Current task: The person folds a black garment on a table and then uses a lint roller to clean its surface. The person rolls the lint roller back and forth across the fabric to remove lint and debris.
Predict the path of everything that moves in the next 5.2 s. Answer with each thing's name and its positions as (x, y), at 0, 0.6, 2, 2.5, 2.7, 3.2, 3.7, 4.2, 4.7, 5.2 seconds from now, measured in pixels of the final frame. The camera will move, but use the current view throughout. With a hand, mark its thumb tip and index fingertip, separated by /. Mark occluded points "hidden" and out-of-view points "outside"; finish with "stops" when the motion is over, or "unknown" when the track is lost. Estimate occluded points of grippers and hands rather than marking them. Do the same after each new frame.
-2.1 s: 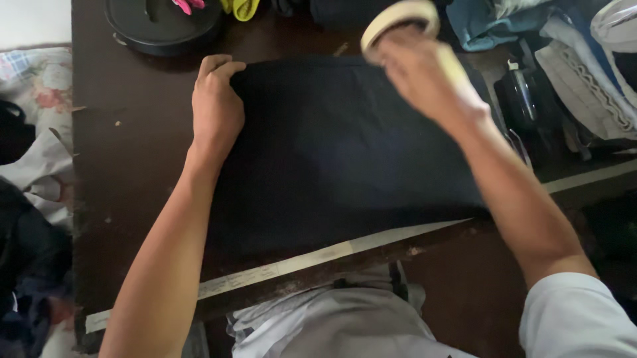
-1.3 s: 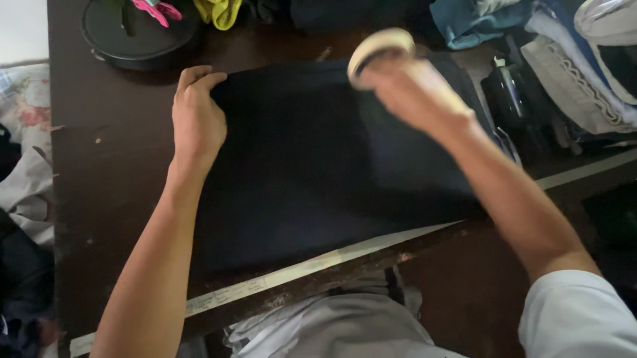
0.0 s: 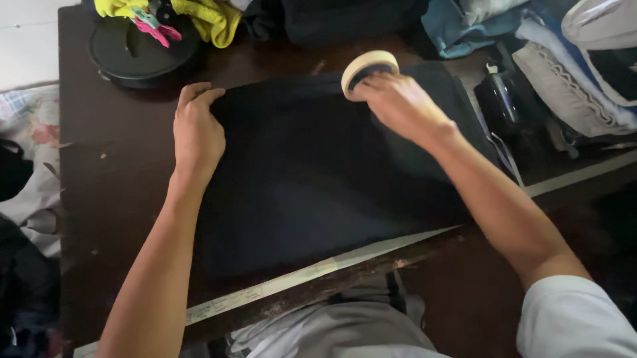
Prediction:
roll of masking tape: (370, 76) (374, 75) (386, 55) (370, 69) (390, 47) (378, 65) (359, 94) (370, 74) (374, 56) (366, 67)
right hand: (378, 91)/(366, 84) (380, 92)/(367, 85) (376, 93)/(364, 79) (369, 93)/(358, 86) (376, 80)/(366, 73) (374, 99)/(361, 93) (365, 113)/(349, 107) (363, 106)/(349, 101) (362, 91)/(352, 88) (365, 98)/(353, 90)

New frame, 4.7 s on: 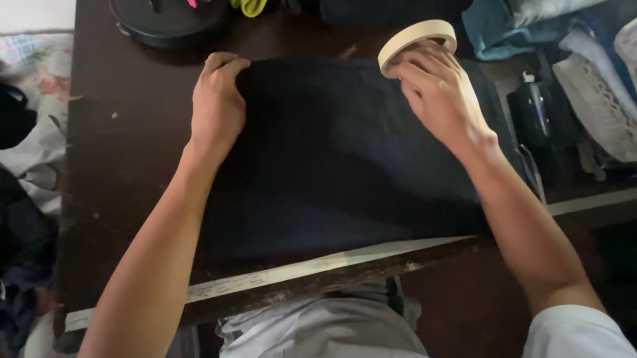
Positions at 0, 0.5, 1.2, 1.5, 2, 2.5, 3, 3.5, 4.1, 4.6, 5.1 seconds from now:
roll of masking tape: (417, 48) (406, 58) (430, 57) (459, 36) (447, 60) (426, 74) (439, 50) (433, 49) (433, 46) (435, 43) (422, 49)
left hand: (227, 90)/(242, 62) (226, 95)/(243, 67) (230, 87)/(249, 53) (316, 92)/(342, 67) (335, 98)/(352, 81) (331, 100)/(351, 81) (330, 105)/(350, 81) (334, 100)/(352, 80) (331, 99)/(348, 79) (332, 96)/(351, 78) (333, 93)/(349, 76)
right hand: (399, 84)/(389, 78) (399, 92)/(388, 82) (420, 85)/(412, 79) (436, 68)/(432, 56) (436, 90)/(427, 82) (417, 102)/(406, 93) (423, 82)/(413, 76) (419, 79)/(411, 74) (419, 76)/(407, 75) (427, 76)/(410, 70) (417, 81)/(408, 79)

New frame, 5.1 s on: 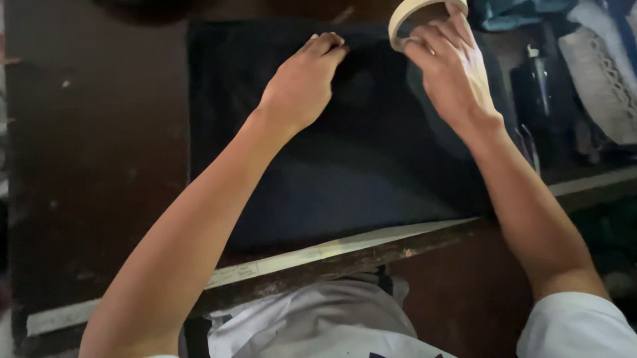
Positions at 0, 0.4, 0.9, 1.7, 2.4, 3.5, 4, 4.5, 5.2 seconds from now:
roll of masking tape: (428, 20) (418, 30) (421, 30) (418, 32) (433, 31) (441, 22) (456, 18) (437, 24) (464, 20)
right hand: (419, 57)/(409, 54) (417, 61)/(405, 57) (418, 63)/(409, 59) (412, 70)/(402, 62) (420, 61)/(413, 56) (420, 55)/(414, 52) (440, 51)/(429, 50) (425, 53)/(418, 51) (445, 57)/(436, 47)

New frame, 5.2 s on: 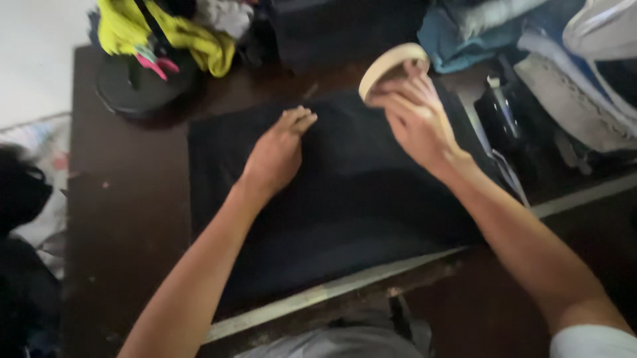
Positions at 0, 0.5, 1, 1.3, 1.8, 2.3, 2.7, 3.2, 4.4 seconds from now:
roll of masking tape: (394, 75) (405, 70) (407, 63) (409, 60) (388, 83) (388, 83) (389, 83) (391, 82) (385, 87)
left hand: (291, 139)/(312, 114) (339, 115)/(342, 100) (344, 119)/(347, 96) (339, 126)/(342, 104) (346, 123)/(345, 113) (345, 114)/(342, 115) (346, 120)/(345, 114) (342, 109)/(339, 111) (341, 107)/(339, 104)
right hand: (390, 104)/(378, 100) (394, 95)/(389, 89) (396, 93)/(392, 84) (396, 88)/(393, 86) (379, 112)/(368, 106) (380, 112)/(368, 108) (381, 113)/(370, 108) (384, 112)/(373, 107) (382, 117)/(371, 112)

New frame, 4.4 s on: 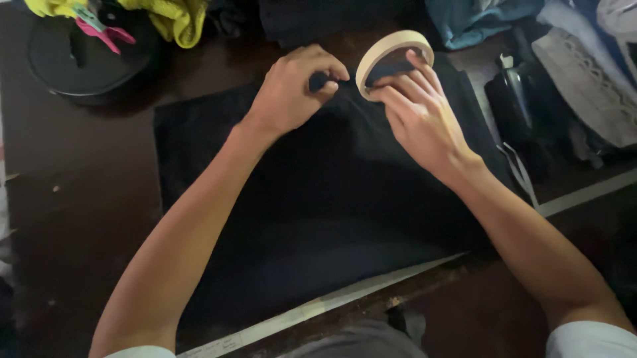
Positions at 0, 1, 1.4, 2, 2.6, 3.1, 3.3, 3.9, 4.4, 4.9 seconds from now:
roll of masking tape: (395, 65) (356, 71) (411, 37) (365, 66) (352, 68) (396, 36) (363, 60) (450, 71) (446, 74) (452, 77)
left hand: (340, 89)/(338, 84) (331, 136)/(310, 86) stops
right hand: (388, 102)/(376, 96) (369, 104)/(356, 98) (396, 74)/(385, 70) (372, 97)/(358, 93) (362, 102)/(347, 98) (379, 71)/(371, 66) (367, 94)/(352, 89) (438, 102)/(421, 101) (431, 106)/(425, 101) (439, 108)/(424, 103)

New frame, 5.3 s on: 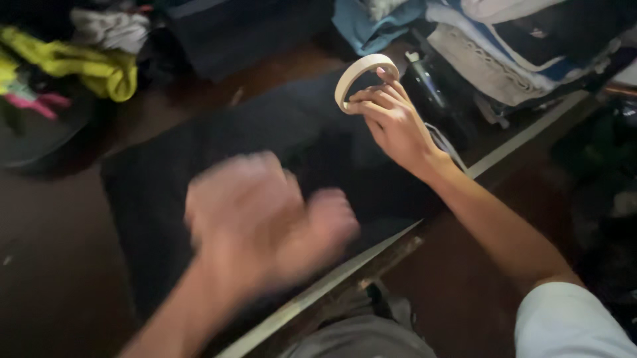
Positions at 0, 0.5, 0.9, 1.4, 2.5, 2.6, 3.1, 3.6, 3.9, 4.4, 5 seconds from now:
roll of masking tape: (366, 84) (374, 81) (376, 81) (363, 89) (349, 92) (358, 84) (355, 92) (375, 92) (407, 69) (373, 90) (418, 69)
left hand: (306, 196)/(290, 209) (344, 236)/(341, 239) (358, 213)/(357, 209) (308, 135)/(316, 116) (299, 137)/(309, 117) stops
right hand: (364, 114)/(351, 108) (369, 110)/(357, 104) (370, 112)/(358, 105) (363, 123)/(350, 111) (357, 120)/(343, 117) (357, 109)/(348, 108) (360, 112)/(345, 114) (379, 120)/(363, 114) (398, 96)/(395, 90) (381, 119)/(369, 113) (403, 95)/(402, 87)

